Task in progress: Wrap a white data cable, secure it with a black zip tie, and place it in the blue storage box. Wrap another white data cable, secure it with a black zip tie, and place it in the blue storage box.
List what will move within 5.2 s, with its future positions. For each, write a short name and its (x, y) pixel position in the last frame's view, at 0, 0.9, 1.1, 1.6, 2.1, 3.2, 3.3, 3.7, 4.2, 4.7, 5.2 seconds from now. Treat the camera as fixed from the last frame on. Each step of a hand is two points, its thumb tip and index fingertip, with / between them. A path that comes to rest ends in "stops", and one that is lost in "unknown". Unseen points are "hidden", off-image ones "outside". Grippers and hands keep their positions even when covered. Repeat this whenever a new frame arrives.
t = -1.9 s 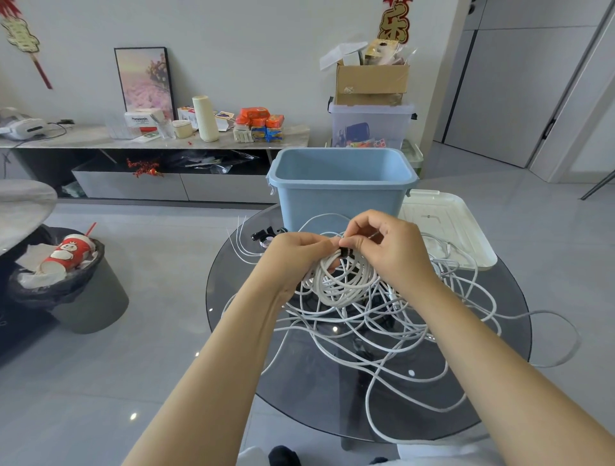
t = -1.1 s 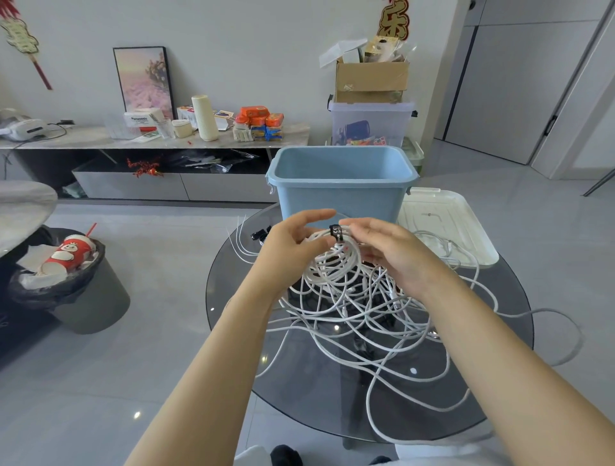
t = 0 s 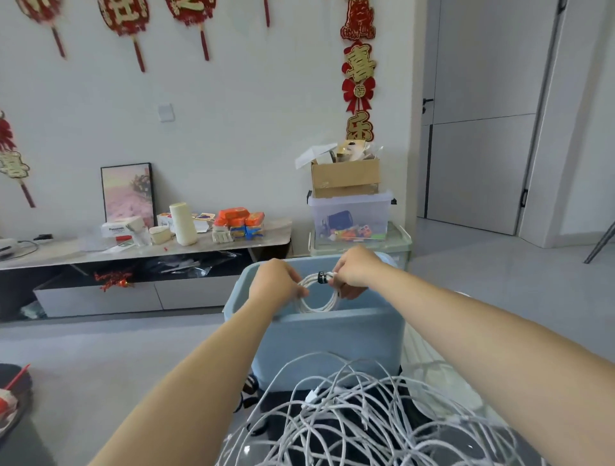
long white data cable: hidden hidden hidden (321, 441) (369, 351) (347, 286) (356, 274) (376, 308) (366, 367) (347, 352) (322, 385)
left hand: (309, 294)/(301, 287) (331, 333)/(341, 330) (334, 409)/(339, 397) (305, 463)/(311, 419) (328, 417)/(335, 407) (307, 353)/(319, 337) (315, 352)/(291, 319) outside (344, 396)/(356, 408) (362, 407)/(376, 431) (271, 371)/(295, 364)
right hand: (330, 282)/(334, 282) (350, 342)/(335, 330) (348, 422)/(336, 402) (331, 455)/(332, 460) (417, 364)/(393, 372) (409, 281)/(384, 295) (412, 277)/(386, 284) (437, 330)/(412, 320) (420, 375)/(411, 304) (375, 409)/(364, 397) (427, 375)/(426, 393)

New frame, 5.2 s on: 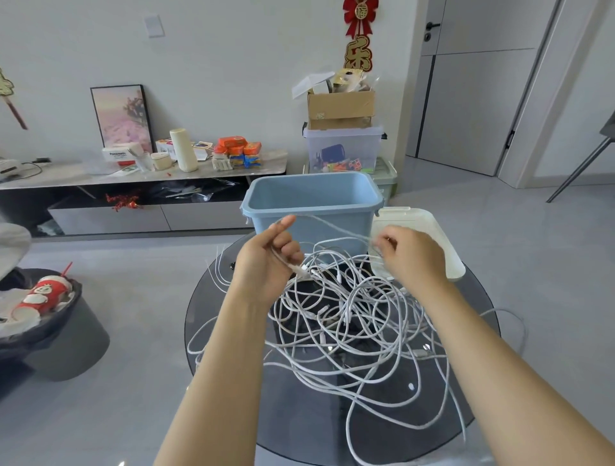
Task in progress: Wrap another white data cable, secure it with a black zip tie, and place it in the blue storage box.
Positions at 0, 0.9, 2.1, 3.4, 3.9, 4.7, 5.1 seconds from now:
long white data cable: (312, 235) (325, 251) (280, 231) (249, 243) (275, 234) (282, 246) (289, 223)
left hand: (282, 225)/(297, 220) (323, 246)/(333, 267) (296, 235)/(302, 219) (227, 228)/(230, 221) (297, 246)/(295, 250) (283, 220)/(292, 243) (277, 213)/(295, 233)
right hand: (375, 233)/(375, 244) (352, 228)/(361, 242) (329, 253)/(332, 271) (315, 247)/(316, 258) (314, 261)/(317, 259) (329, 272)/(326, 268) (336, 229)/(333, 236)

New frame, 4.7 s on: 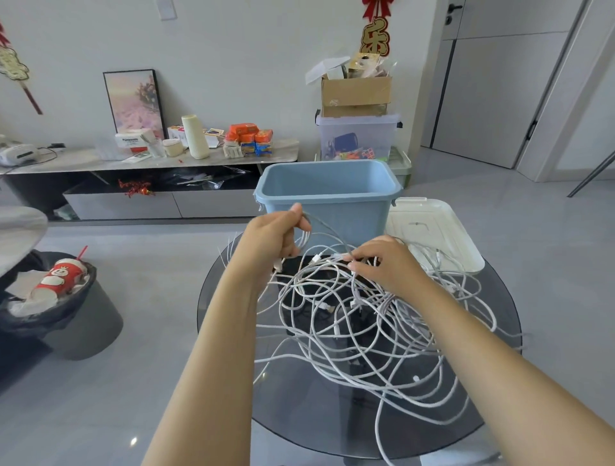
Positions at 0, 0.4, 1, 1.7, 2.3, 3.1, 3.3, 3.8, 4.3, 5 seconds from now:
long white data cable: (298, 233) (305, 210) (308, 215) (294, 201) (313, 229) (303, 226) (307, 224) (283, 229) (307, 237) (289, 222)
left hand: (300, 207)/(308, 230) (293, 199)/(312, 220) (336, 211)/(329, 224) (318, 195)/(317, 199) (346, 228)/(345, 232) (295, 248)/(295, 249) (299, 246)/(297, 250) (270, 206)/(280, 201) (327, 245)/(320, 263) (270, 197)/(279, 199)
right hand: (345, 262)/(341, 258) (354, 217)/(351, 224) (318, 177)/(319, 179) (351, 257)/(338, 256) (356, 238)/(357, 256) (346, 234)/(318, 254) (341, 219)/(328, 237) (326, 256)/(326, 266) (350, 249)/(349, 261) (343, 267)/(346, 286)

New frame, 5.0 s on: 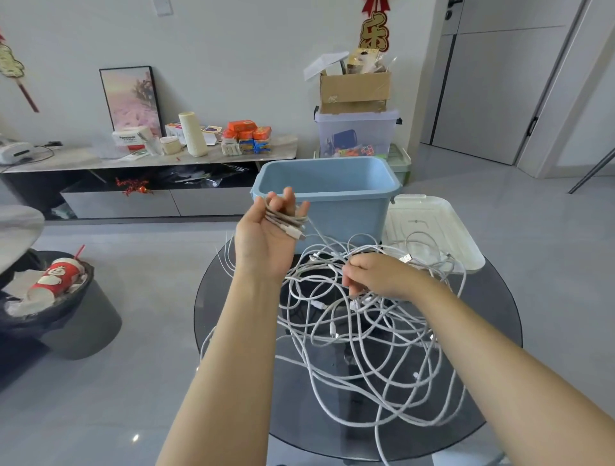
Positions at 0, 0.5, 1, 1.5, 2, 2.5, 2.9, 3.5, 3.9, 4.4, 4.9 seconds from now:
long white data cable: (285, 221) (311, 237) (303, 233) (270, 212) (300, 225) (317, 259) (289, 237) (302, 226) (325, 242) (334, 251) (334, 258)
left hand: (266, 195)/(275, 197) (330, 238)/(318, 257) (320, 221)/(321, 241) (245, 186)/(255, 177) (320, 228)/(328, 215) (333, 229)/(320, 249) (275, 204)/(283, 217) (307, 213)/(309, 232) (315, 219)/(316, 240) (336, 234)/(322, 252) (338, 246)/(328, 261)
right hand: (341, 266)/(344, 286) (339, 249)/(351, 249) (349, 240)/(356, 256) (351, 277)/(355, 284) (334, 243)/(348, 249) (346, 232)/(353, 249) (344, 267)/(350, 272) (348, 235)/(332, 207) (324, 232)/(314, 225) (334, 239)/(313, 232) (339, 247)/(308, 242)

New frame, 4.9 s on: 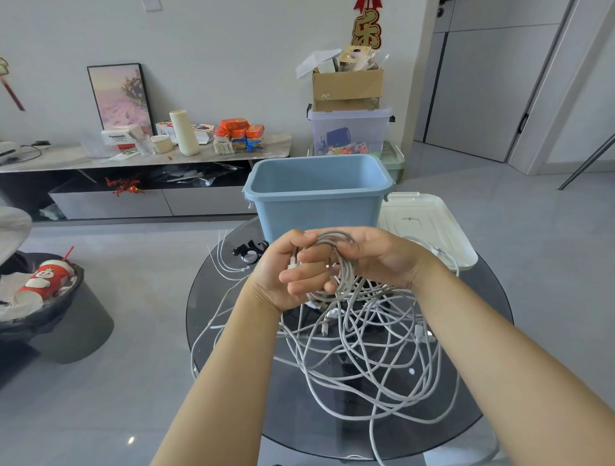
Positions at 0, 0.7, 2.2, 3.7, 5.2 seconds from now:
long white data cable: (327, 258) (329, 248) (319, 236) (286, 158) (268, 221)
left hand: (330, 245)/(320, 261) (309, 223)/(321, 238) (304, 205)/(301, 223) (259, 128)/(261, 148) (240, 205)/(256, 210)
right hand: (331, 247)/(300, 242) (336, 206)/(320, 234) (333, 200)/(317, 226) (336, 179)/(338, 183) (326, 250)/(328, 252)

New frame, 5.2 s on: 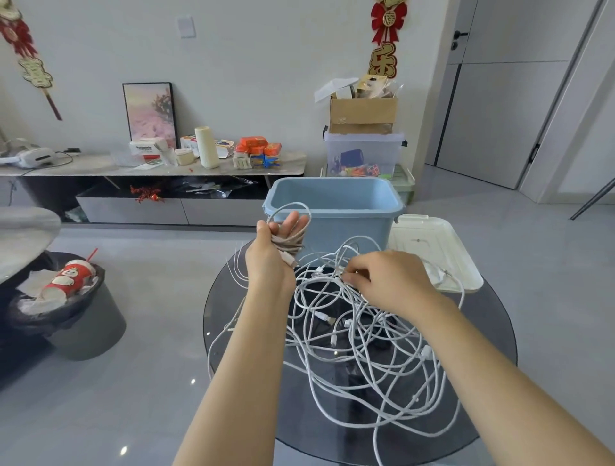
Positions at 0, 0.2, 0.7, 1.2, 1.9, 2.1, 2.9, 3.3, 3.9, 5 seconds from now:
long white data cable: (288, 235) (298, 237) (309, 248) (333, 279) (287, 259) (286, 258) (263, 250) (282, 249) (265, 249) (347, 273)
left hand: (264, 220)/(279, 225) (276, 222)/(289, 231) (321, 244)/(327, 258) (332, 247)/(332, 265) (272, 238)/(274, 244) (269, 235)/(272, 242) (244, 235)/(252, 228) (271, 236)/(282, 234) (254, 236)/(256, 224) (329, 232)/(344, 257)
right hand: (340, 264)/(341, 267) (363, 238)/(363, 249) (320, 268)/(326, 270) (355, 252)/(373, 265) (384, 259)/(372, 263) (385, 255)/(384, 243) (348, 279)/(367, 291) (332, 268)/(334, 267) (366, 276)/(359, 280) (353, 245)/(354, 262)

